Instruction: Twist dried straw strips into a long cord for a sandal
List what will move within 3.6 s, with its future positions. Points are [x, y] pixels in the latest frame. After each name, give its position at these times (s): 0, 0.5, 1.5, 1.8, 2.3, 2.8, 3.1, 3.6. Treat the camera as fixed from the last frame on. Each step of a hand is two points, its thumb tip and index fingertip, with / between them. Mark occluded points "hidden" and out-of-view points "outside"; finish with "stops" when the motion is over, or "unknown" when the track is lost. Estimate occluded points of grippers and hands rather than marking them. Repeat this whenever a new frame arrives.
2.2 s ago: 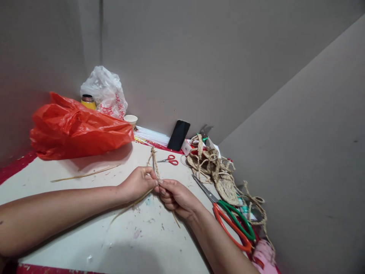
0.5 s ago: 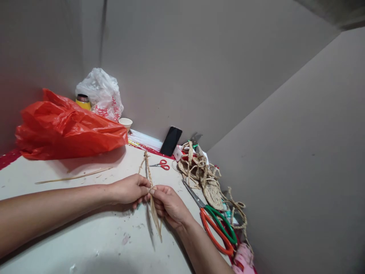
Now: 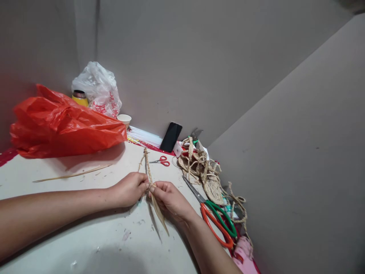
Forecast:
left hand: [149, 186]/[145, 193] [150, 188]/[145, 193] [152, 187]/[148, 190] [153, 186]/[147, 189] [153, 186]/[148, 188] [152, 186]/[150, 192] [155, 186]/[153, 193] [152, 197]/[150, 194]
right hand: [149, 186]/[153, 197] [148, 189]/[157, 200] [143, 200]/[140, 209] [146, 202]/[143, 202] [156, 181]/[151, 184] [150, 183]/[156, 198] [153, 184]/[157, 196] [147, 186]/[153, 203]

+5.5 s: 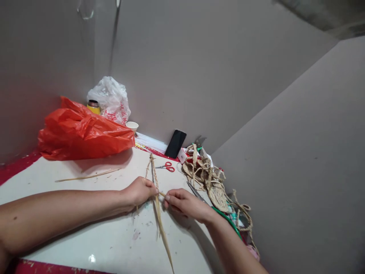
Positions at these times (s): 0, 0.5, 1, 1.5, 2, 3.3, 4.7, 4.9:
braided straw cord: [156, 184] [156, 184] [157, 183] [157, 183] [159, 182] [157, 182] [161, 179] [161, 178]
thin straw strip: [88, 177] [86, 179] [141, 184] [188, 219] [194, 243] [196, 244] [179, 217] [180, 223]
right hand: [167, 197]/[168, 208] [114, 176]/[110, 170] [130, 156]/[137, 160] [174, 195]/[177, 200] [166, 197]/[172, 202] [165, 199]/[162, 204] [163, 188]/[162, 199] [161, 189]/[164, 200]

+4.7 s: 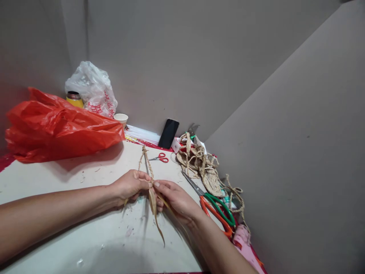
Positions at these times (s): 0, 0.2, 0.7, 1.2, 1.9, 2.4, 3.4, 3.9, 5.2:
thin straw strip: [170, 210] [171, 216] [174, 234] [160, 239] [160, 240] [172, 234] hidden hidden hidden
left hand: [154, 184]/[150, 183] [155, 185]/[150, 180] [151, 187]/[150, 184] [145, 191]/[144, 191] [148, 191]/[146, 194] [148, 191]/[147, 197] [149, 192]/[145, 196] [150, 192]/[146, 198] [148, 196]/[145, 204]
right hand: [152, 182]/[152, 193] [150, 183]/[154, 194] [150, 185]/[157, 195] [145, 188]/[148, 196] [147, 189]/[154, 197] [149, 189]/[150, 198] [154, 193]/[158, 204] [146, 196]/[143, 209] [150, 189]/[152, 202]

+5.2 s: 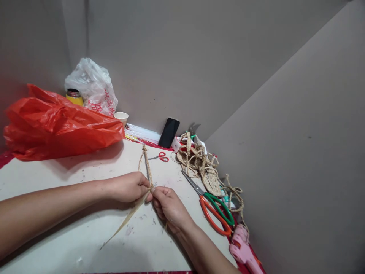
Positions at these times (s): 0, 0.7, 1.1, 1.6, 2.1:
left hand: [149, 195]/[145, 203] [146, 186]/[150, 187] [150, 192]/[150, 199] [154, 192]/[148, 200] [154, 194]/[148, 199]
right hand: [150, 188]/[152, 201] [149, 191]/[149, 198] [151, 190]/[150, 200] [150, 193]/[149, 203] [150, 196]/[153, 208]

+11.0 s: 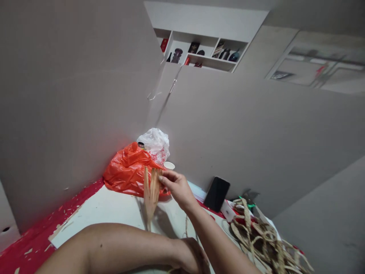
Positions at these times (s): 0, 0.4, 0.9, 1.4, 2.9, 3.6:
braided straw cord: hidden [197, 240] [198, 237] [200, 234] [209, 242] [209, 237]
wide dried husk leaf: [151, 195] [148, 203] [150, 204] outside outside outside
right hand: [158, 177]/[157, 179] [162, 188]/[162, 187] [155, 190]/[160, 198] outside outside outside

